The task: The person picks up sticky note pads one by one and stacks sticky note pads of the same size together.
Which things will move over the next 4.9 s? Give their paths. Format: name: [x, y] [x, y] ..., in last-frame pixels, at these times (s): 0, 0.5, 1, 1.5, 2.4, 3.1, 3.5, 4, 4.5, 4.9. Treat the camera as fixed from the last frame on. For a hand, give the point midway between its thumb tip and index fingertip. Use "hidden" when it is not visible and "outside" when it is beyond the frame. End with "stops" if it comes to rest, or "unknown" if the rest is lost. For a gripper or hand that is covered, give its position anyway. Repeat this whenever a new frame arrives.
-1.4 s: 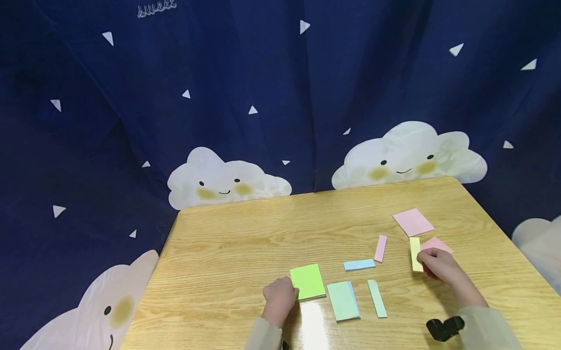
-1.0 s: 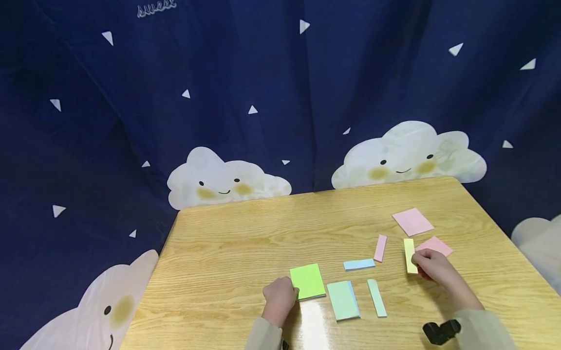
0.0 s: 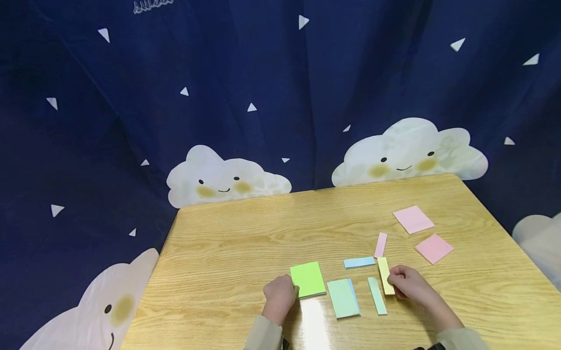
narrow yellow sticky note pad: [386, 275] [377, 292] stops
right hand: [390, 279] [382, 294] [383, 297] [383, 296] [424, 257] [438, 256] [440, 249] [444, 248] [440, 254] [437, 255]

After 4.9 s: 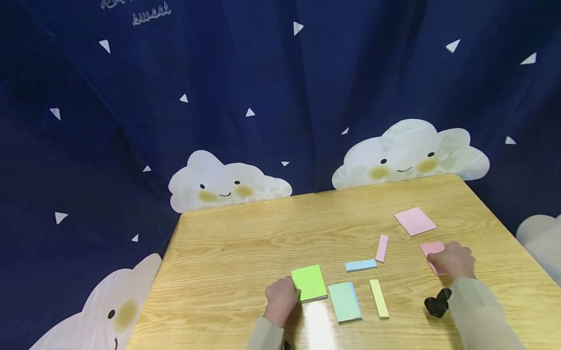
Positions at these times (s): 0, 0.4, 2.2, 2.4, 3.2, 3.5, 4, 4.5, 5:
rectangular pink sticky note pad: [437, 259] [438, 260] hidden hidden [422, 261] [417, 263] [406, 266] [391, 270] [376, 279]

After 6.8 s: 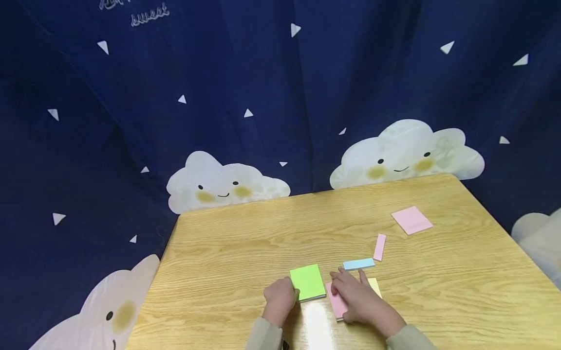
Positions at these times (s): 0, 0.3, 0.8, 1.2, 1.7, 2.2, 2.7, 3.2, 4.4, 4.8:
narrow pink sticky note pad: [380, 247] [380, 247] [380, 247] [380, 247] [380, 247] [380, 247] [380, 247] [380, 247] [387, 252] [393, 253]
right hand: [345, 305] [350, 309] [349, 308] [348, 308] [344, 302] [381, 250] [390, 249] [383, 253] [393, 254] [399, 252]

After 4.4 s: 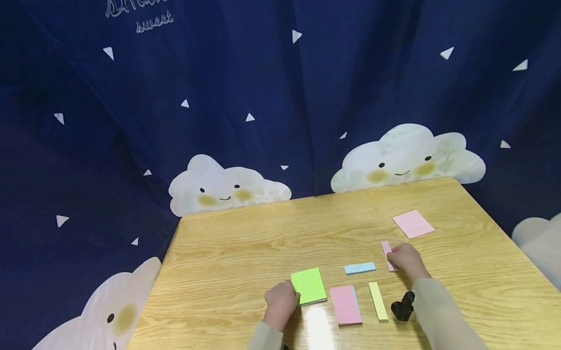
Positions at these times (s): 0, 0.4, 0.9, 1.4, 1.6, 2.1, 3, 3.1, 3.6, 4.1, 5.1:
narrow pink sticky note pad: [388, 256] [395, 256] [398, 255] [398, 262] [397, 266] [391, 278] [378, 298] stops
right hand: [394, 258] [400, 255] [404, 255] [403, 260] [403, 264] [396, 277] [382, 297] [382, 297] [382, 294] [385, 277] [364, 267]

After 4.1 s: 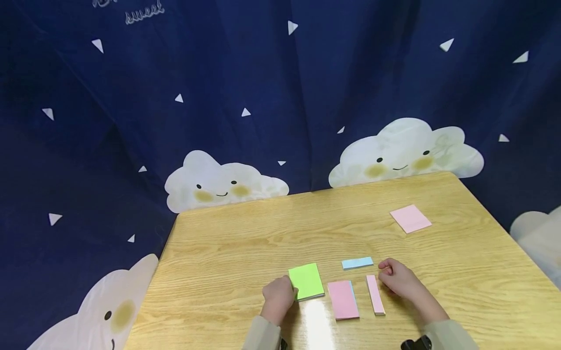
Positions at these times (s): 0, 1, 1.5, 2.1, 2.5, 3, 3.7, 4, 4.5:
narrow blue sticky note pad: [358, 262] [357, 264] [360, 263] [381, 258] [387, 257] [393, 258] [392, 256] [392, 259] [389, 265]
right hand: [382, 272] [361, 263] [363, 263] [384, 259] [391, 257] [396, 257] [393, 256] [393, 258] [391, 263]

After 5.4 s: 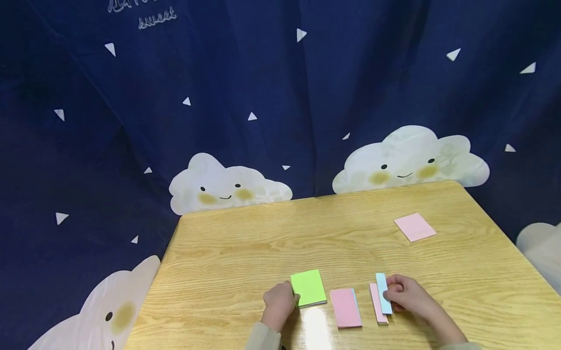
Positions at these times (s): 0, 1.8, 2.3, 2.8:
right hand: [385, 290] [412, 259] [423, 247] [420, 235]

